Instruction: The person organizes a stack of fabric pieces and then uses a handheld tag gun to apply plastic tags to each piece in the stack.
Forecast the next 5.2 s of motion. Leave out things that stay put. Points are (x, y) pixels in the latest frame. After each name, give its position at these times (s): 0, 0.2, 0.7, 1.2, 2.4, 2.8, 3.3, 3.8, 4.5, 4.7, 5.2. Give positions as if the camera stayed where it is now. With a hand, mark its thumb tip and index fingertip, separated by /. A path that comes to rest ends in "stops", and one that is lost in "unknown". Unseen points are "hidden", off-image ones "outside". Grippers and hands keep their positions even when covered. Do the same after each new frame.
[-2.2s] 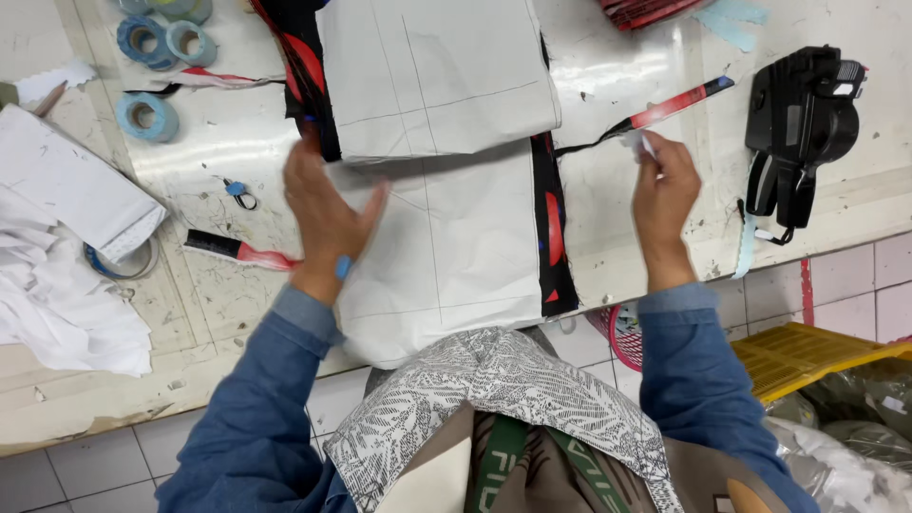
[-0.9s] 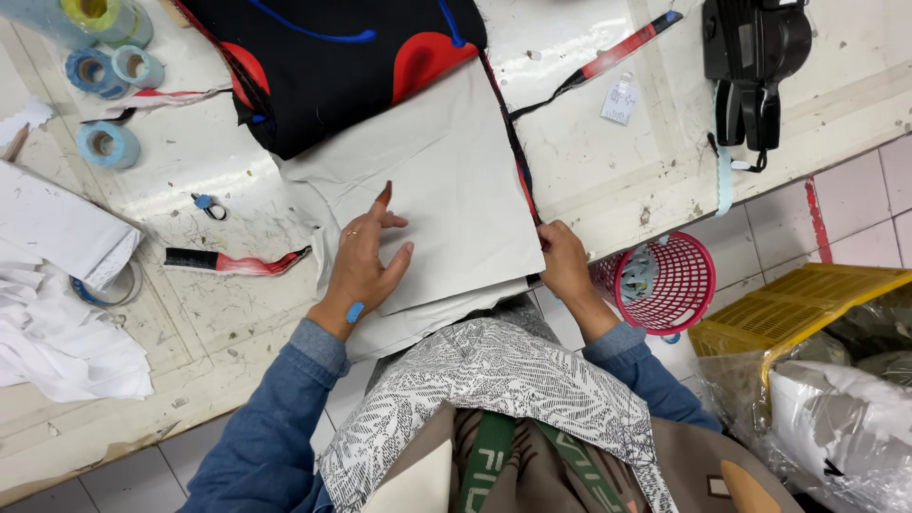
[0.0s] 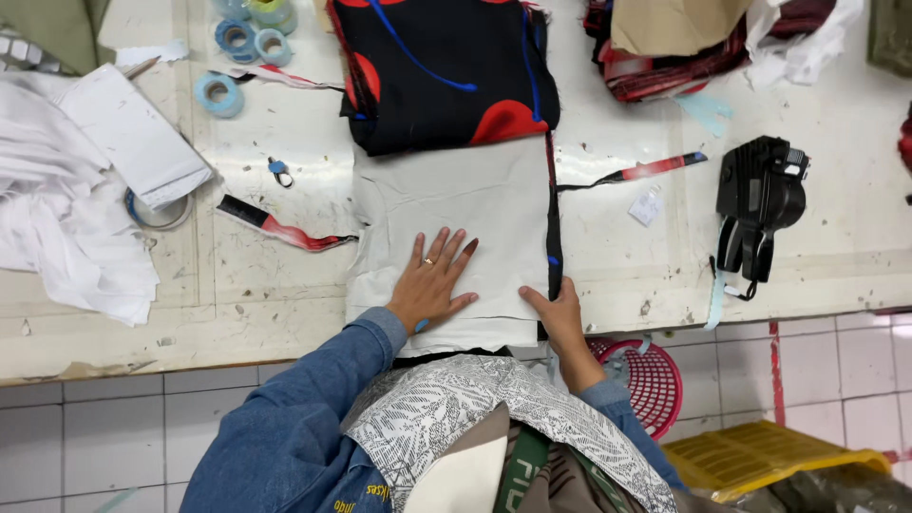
black handheld label gun: (760, 200) (760, 200) (760, 200) (760, 200) (760, 200) (763, 189) (758, 298) (742, 289) (732, 291) stops
stack of black and red fabric pieces: (550, 242) (548, 239) (414, 210) (418, 207) (441, 204) (442, 212) stops
white pattern paper sheet: (453, 235) (455, 229) (347, 265) stops
left hand: (480, 304)/(478, 251) (484, 346)/(470, 267) (384, 265)/(329, 231) (451, 226)/(411, 175) (408, 191)/(377, 147) (604, 223)/(589, 179) (768, 258)/(770, 286) (738, 268)/(734, 288) (719, 270)/(716, 289) stops
right hand: (518, 293)/(542, 288) (514, 292)/(531, 285) (401, 228)/(396, 204) (447, 157)/(445, 118) (714, 214)/(742, 195) (740, 243)/(758, 238) (798, 303)/(776, 263) (783, 295)/(777, 320) (779, 284)/(780, 329) (773, 296)/(775, 317) (772, 289)/(770, 323)

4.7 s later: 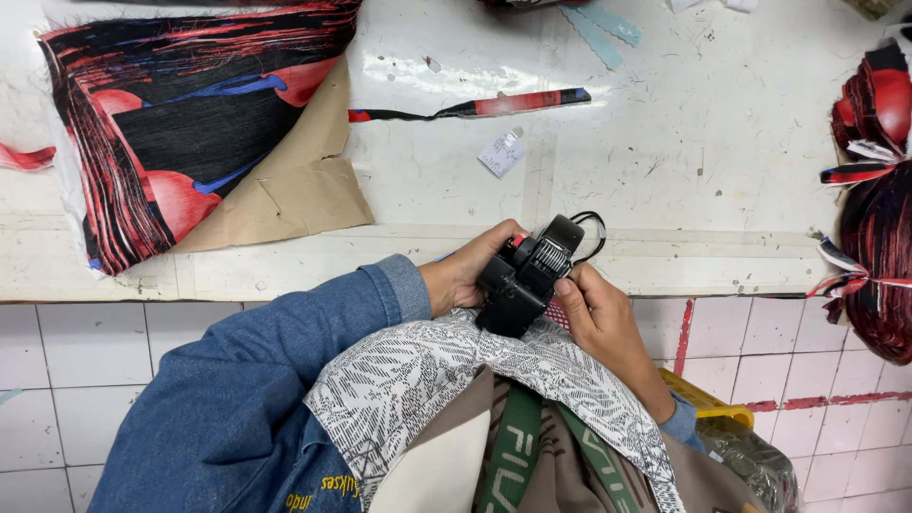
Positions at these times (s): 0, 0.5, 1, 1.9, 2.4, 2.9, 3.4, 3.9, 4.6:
black handheld label gun: (529, 274) (528, 272) (529, 271) (526, 269) (526, 268) (522, 262) (416, 286) (335, 173) (425, 201)
stack of black and red fabric pieces: (185, 128) (185, 128) (185, 128) (185, 128) (185, 128) (185, 128) (185, 128) (167, 113) (168, 138)
left hand: (532, 244)/(531, 265) (531, 243)/(531, 264) (533, 244)/(532, 264) (531, 239)/(531, 261) (534, 238)/(535, 260) (524, 235)/(523, 255) (403, 306)/(447, 217) (214, 179)/(171, 127) (283, 249)/(290, 244)
right hand: (565, 286)/(567, 310) (567, 277)/(558, 317) (570, 279)/(560, 316) (567, 281)/(553, 303) (563, 277)/(549, 307) (554, 275)/(553, 300) (476, 308)/(455, 287) (321, 247)/(327, 211) (410, 275)/(427, 277)

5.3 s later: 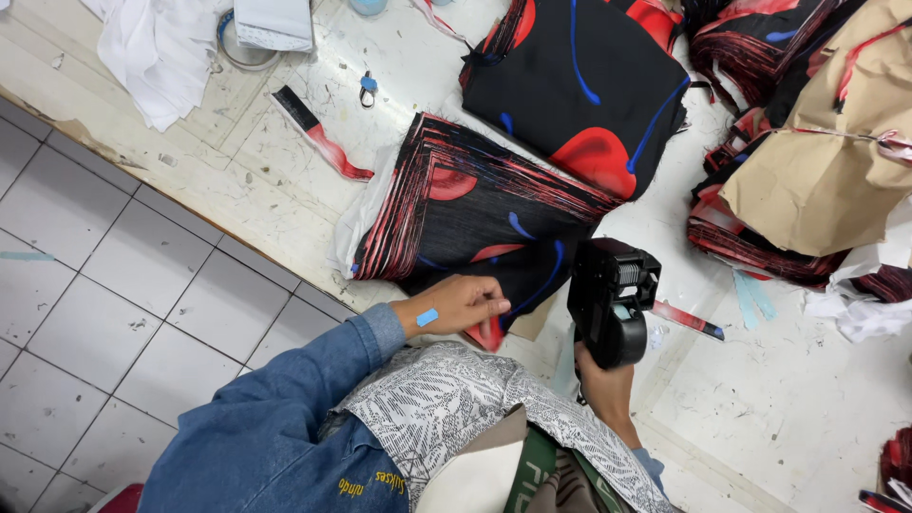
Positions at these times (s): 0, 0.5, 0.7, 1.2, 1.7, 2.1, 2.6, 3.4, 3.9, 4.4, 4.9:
black handheld label gun: (613, 302) (602, 291) (547, 293) (571, 294) (583, 314) (654, 350) (669, 329) (658, 354) (629, 344) (615, 283) (641, 342)
small blue sticker label: hidden hidden hidden hidden hidden hidden hidden (626, 276) (579, 287) (602, 369) (635, 428)
left hand: (513, 315)/(503, 322) (503, 292)/(495, 289) (467, 248)/(463, 213) (467, 261)/(464, 244) (452, 242)/(452, 194) (515, 262)/(508, 202) (602, 371)/(610, 305) (559, 305)/(554, 231) (568, 301)/(561, 244) (596, 364)/(560, 304) (579, 381)/(571, 331)
right hand: (578, 353)/(580, 363) (567, 344)/(578, 332) (531, 340)/(546, 337) (552, 350)/(562, 348) (553, 368)/(559, 371) (656, 443)/(617, 460) (623, 413)/(595, 391) (595, 405)/(582, 381) (590, 396)/(592, 383) (583, 364)/(580, 341) (600, 416)/(572, 388)

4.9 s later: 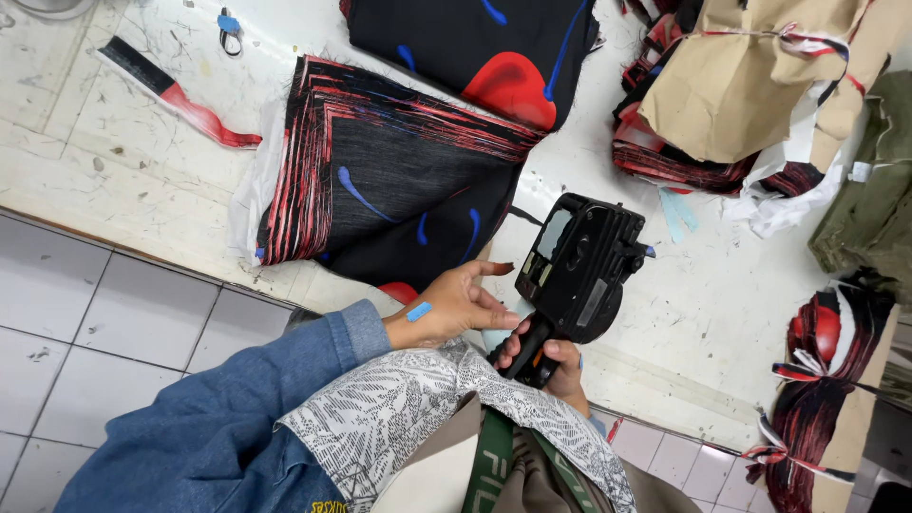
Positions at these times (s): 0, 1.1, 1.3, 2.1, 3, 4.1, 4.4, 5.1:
black handheld label gun: (579, 278) (609, 269) (610, 283) (553, 285) (614, 277) (605, 284) (558, 290) (634, 276)
small blue sticker label: (581, 362) (589, 378) (591, 381) (563, 373) (606, 374) (592, 384) hidden hidden
left hand: (522, 330)/(509, 280) (486, 188)/(445, 133) (497, 178)/(457, 113) (472, 150)/(448, 108) (520, 250)/(525, 198) (504, 304)/(488, 217) (488, 173)/(451, 131) (496, 174)/(473, 135)
right hand: (548, 357)/(518, 335) (583, 362)/(551, 354) (551, 354)/(534, 326) (532, 342)/(535, 320) (570, 362)/(542, 343) (555, 366)/(533, 347) (533, 363)/(521, 340) (607, 364)/(578, 352)

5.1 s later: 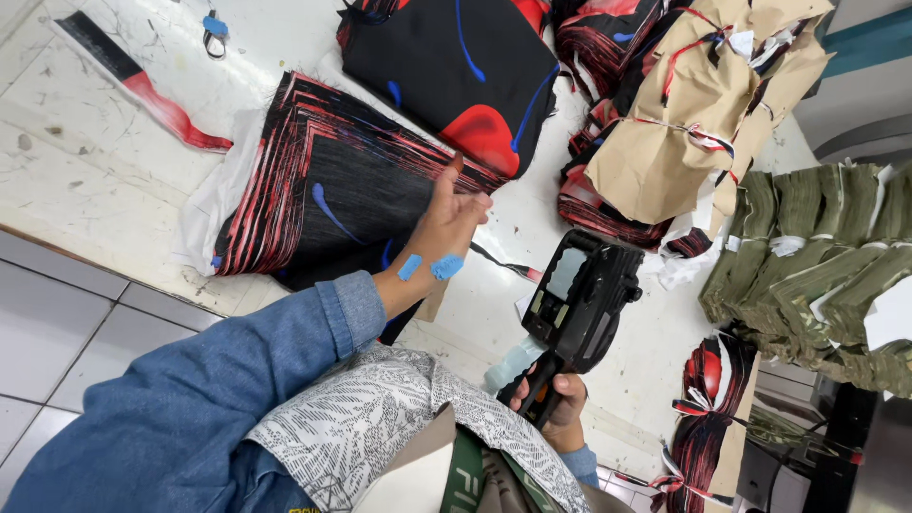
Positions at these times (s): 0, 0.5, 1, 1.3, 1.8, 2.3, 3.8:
black handheld label gun: (581, 311) (586, 318) (577, 311) (545, 322) (582, 311) (593, 308) (524, 313)
left hand: (484, 205)/(460, 169) (516, 372)/(531, 307) (498, 356)/(505, 279) (484, 207)/(455, 165) (463, 183)/(451, 163) (484, 199)/(477, 167) (469, 181)/(435, 159)
right hand: (556, 391)/(530, 380) (547, 403)/(512, 405) (536, 391)/(511, 376) (492, 376)/(474, 370) (553, 393)/(524, 383) (557, 396)/(529, 384) (514, 383)/(514, 372)

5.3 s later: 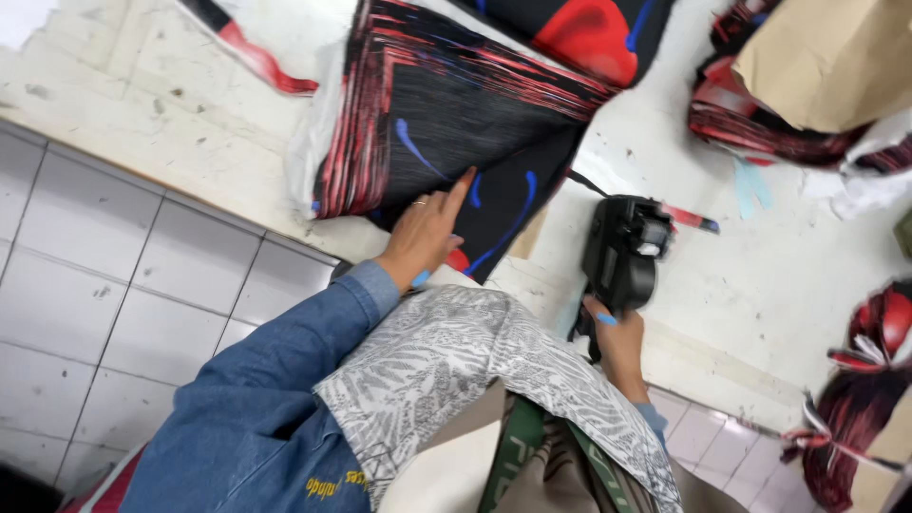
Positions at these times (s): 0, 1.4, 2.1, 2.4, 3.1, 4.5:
black handheld label gun: (624, 259) (709, 256) (709, 256) (709, 256) (652, 242) hidden
small blue sticker label: (606, 318) (622, 270) (570, 287) hidden hidden hidden
left hand: (460, 249)/(464, 185) (612, 277)/(592, 198) (557, 208)/(544, 154) (555, 205)/(546, 158) (561, 209)/(555, 169) (625, 330)/(652, 275)
right hand: (587, 307)/(597, 304) (638, 218)/(637, 216) (576, 298)/(573, 303) (656, 269)/(674, 276) (588, 299)/(596, 291) unknown

